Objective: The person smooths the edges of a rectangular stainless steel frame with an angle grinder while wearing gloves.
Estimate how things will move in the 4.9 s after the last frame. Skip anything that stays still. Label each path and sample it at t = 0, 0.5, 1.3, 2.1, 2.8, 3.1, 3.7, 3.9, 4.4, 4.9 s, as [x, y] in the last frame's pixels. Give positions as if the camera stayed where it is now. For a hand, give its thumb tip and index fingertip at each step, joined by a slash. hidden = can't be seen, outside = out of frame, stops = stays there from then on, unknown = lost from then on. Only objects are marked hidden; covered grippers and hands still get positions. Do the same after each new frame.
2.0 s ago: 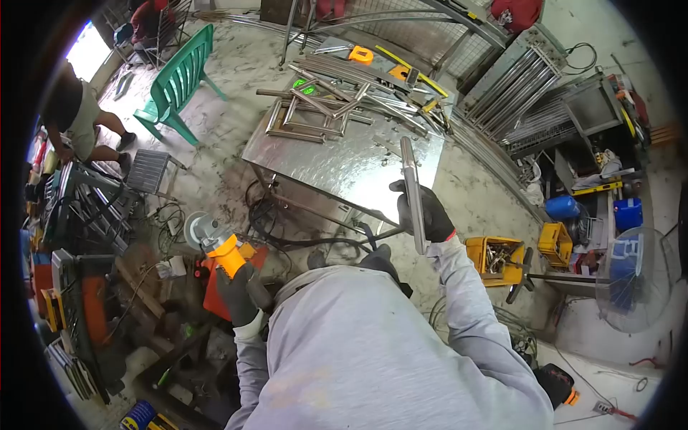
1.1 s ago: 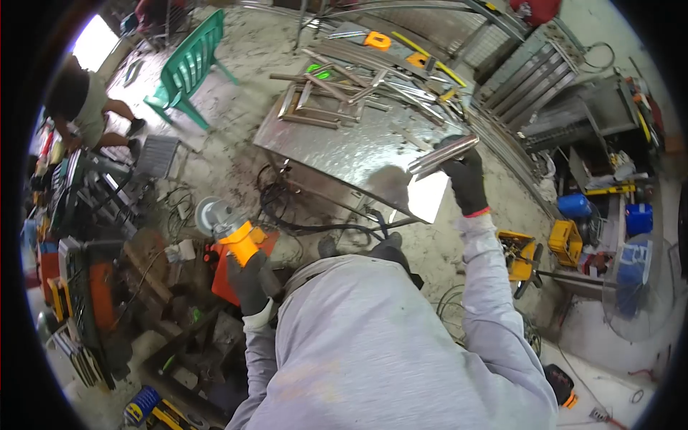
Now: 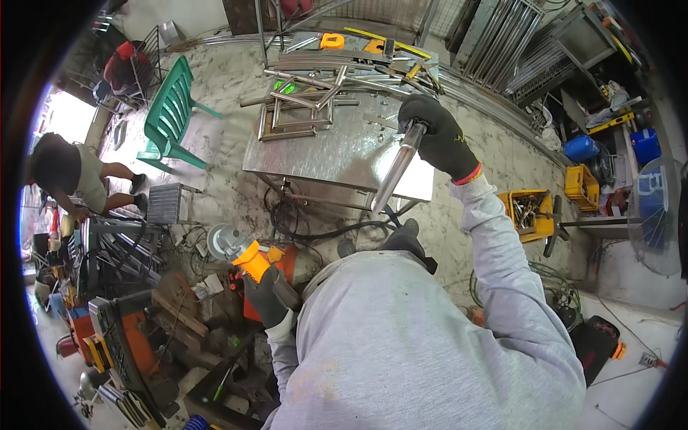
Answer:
orange angle grinder: [252, 261] [254, 261] [254, 263] [255, 261] [258, 261] [259, 261] [258, 262] [259, 260] [260, 261] [272, 249]
rectangular stainless steel tube frame: [398, 167] [386, 168] [384, 149] [385, 150] [392, 147] [405, 160] [404, 160] [399, 163] [390, 167] [382, 171]
left hand: [270, 269]/[261, 263] [272, 269]/[265, 263] [272, 272]/[265, 266] [271, 272]/[269, 267] [273, 270]/[268, 263] [271, 270]/[265, 264] [275, 271]/[269, 264] [273, 270]/[266, 265] [278, 269]/[265, 262] [290, 265]/[274, 251]
right hand: [408, 132]/[402, 119] [404, 130]/[398, 125] [394, 140]/[378, 130] [405, 143]/[399, 156] [406, 161]/[381, 162] [410, 160]/[388, 162] [412, 172]/[396, 168] [409, 168]/[395, 160] [411, 156]/[401, 147] [387, 149]/[387, 134]

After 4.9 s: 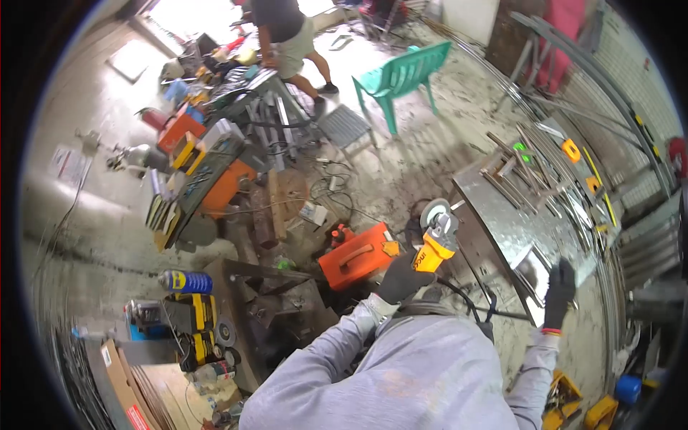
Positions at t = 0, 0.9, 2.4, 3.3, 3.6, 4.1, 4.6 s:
orange angle grinder: [431, 255] [563, 357] [559, 311] [565, 312] [571, 311] [566, 307] [569, 302]
rectangular stainless steel tube frame: [536, 279] [538, 276] [541, 227] [552, 227] stops
left hand: [433, 278]/[428, 256] [509, 266]/[529, 268] [534, 223]/[544, 227] [551, 222]/[560, 227] stops
right hand: [553, 269]/[560, 259] [555, 358]/[556, 351] [554, 329]/[549, 313] [548, 331]/[553, 312] [560, 330]/[557, 310] [548, 327]/[553, 310] [552, 319]/[561, 301]

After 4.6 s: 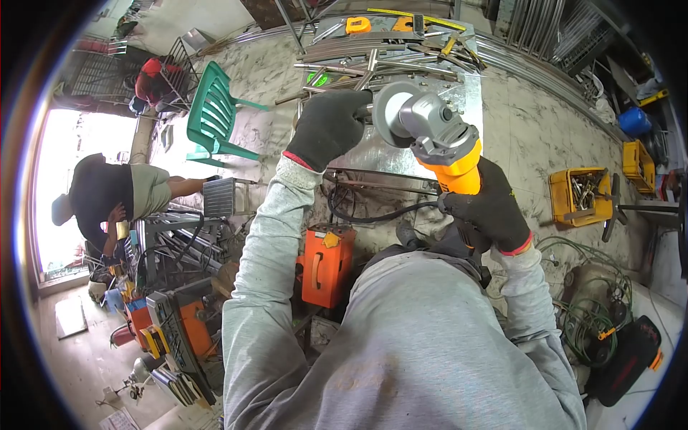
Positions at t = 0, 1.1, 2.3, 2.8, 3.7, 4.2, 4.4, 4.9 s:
orange angle grinder: [451, 163] [494, 179] [548, 191] [529, 188] [527, 176] [520, 179] [523, 179] [526, 171]
rectangular stainless steel tube frame: [365, 112] [397, 123] [502, 119] [486, 143] [465, 141] [463, 144] stops
left hand: [360, 113]/[370, 105] [382, 122]/[393, 113] [506, 127]/[500, 120] [497, 141]/[494, 137] [492, 161]/[490, 153] [492, 165]/[492, 153] [493, 164]/[491, 153] [490, 169]/[490, 157]
right hand: [445, 201]/[444, 169] [486, 211]/[478, 187] [549, 200]/[538, 197] [537, 196]/[523, 195] [534, 185]/[522, 181] [526, 191]/[514, 189] [529, 190]/[517, 188] [531, 182]/[520, 177]

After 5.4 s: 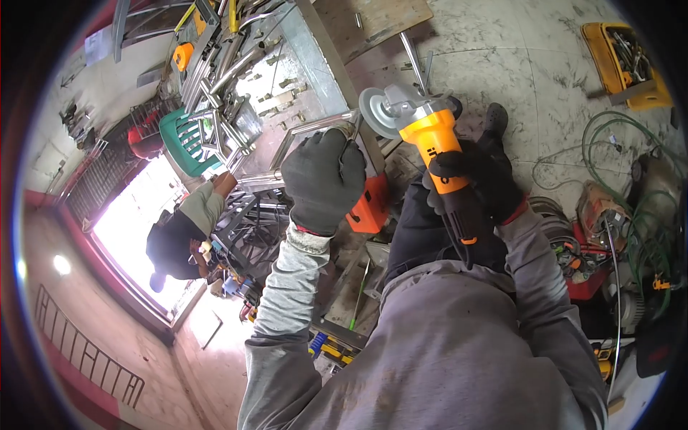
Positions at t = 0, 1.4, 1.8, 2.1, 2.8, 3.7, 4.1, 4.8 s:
orange angle grinder: [434, 142] [423, 163] [530, 156] [575, 167] [566, 216] [399, 221] [337, 239] [298, 246]
rectangular stainless steel tube frame: [306, 145] [304, 125] [328, 129] [328, 129] [325, 132] [257, 287] stops
left hand: [349, 145]/[348, 138] [307, 80]/[315, 88] [259, 105]/[264, 91] [322, 212]/[316, 210] [389, 122]/[358, 107] [442, 276]/[380, 209] [369, 270]/[351, 237] [313, 260]/[307, 236]
right hand: [439, 165]/[429, 164] [427, 181]/[411, 174] [524, 175]/[507, 158] [560, 182]/[544, 149] [543, 238]/[544, 187] [398, 259]/[389, 209] [359, 273]/[355, 233] [393, 147]/[396, 148]

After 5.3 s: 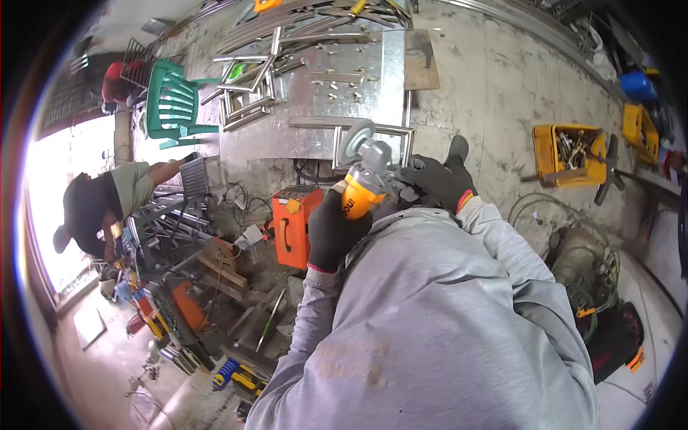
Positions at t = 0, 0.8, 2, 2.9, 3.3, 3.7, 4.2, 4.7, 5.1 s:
orange angle grinder: [361, 193] [372, 184] [379, 184] [381, 185] [384, 185] [387, 179] [376, 187] [391, 190] [398, 186]
rectangular stainless steel tube frame: [374, 145] [385, 135] [381, 133] [388, 134] stops
left hand: [369, 211]/[351, 185] [375, 204]/[363, 178] [381, 208]/[363, 192] [384, 208]/[368, 186] [388, 208]/[373, 186] [390, 201]/[378, 176] [378, 203]/[365, 179] [392, 213]/[375, 194] [395, 212]/[379, 190]
right hand: [400, 170]/[399, 176] [403, 183]/[395, 168] [399, 177]/[395, 168] [408, 175]/[403, 170] [408, 176]/[403, 168] [408, 181]/[401, 167] [407, 181]/[400, 164] [415, 174]/[405, 158] [408, 176]/[394, 166]

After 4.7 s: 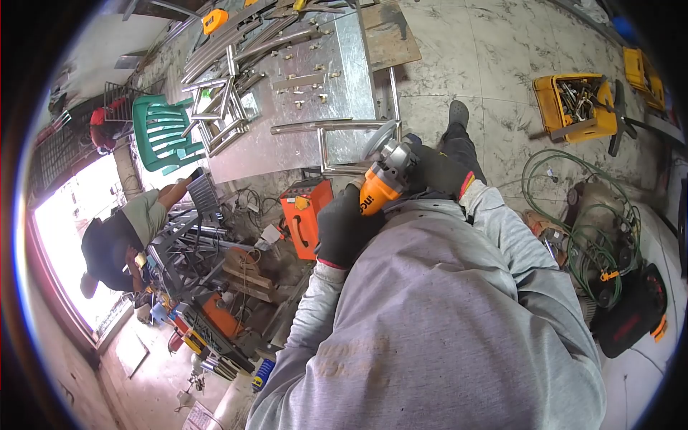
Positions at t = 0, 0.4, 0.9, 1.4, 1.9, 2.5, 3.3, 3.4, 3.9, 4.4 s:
orange angle grinder: [377, 188] [383, 184] [362, 193] [375, 186] [366, 189] [366, 187] [364, 189] [367, 187] stops
left hand: [382, 212]/[361, 196] [384, 212]/[363, 193] [364, 215]/[347, 201] [375, 206]/[358, 189] [369, 209]/[354, 192] [367, 209]/[352, 189] [365, 211]/[351, 186] [371, 209]/[352, 185] [365, 201]/[352, 183] [366, 204]/[345, 186]
right hand: [400, 168]/[388, 150] [393, 170]/[378, 160] [391, 187]/[378, 164] [403, 149]/[380, 152] [387, 177]/[375, 166] [397, 169]/[378, 162] [402, 169]/[379, 156] [388, 176]/[380, 158] [397, 177]/[385, 163] [394, 184]/[384, 170]

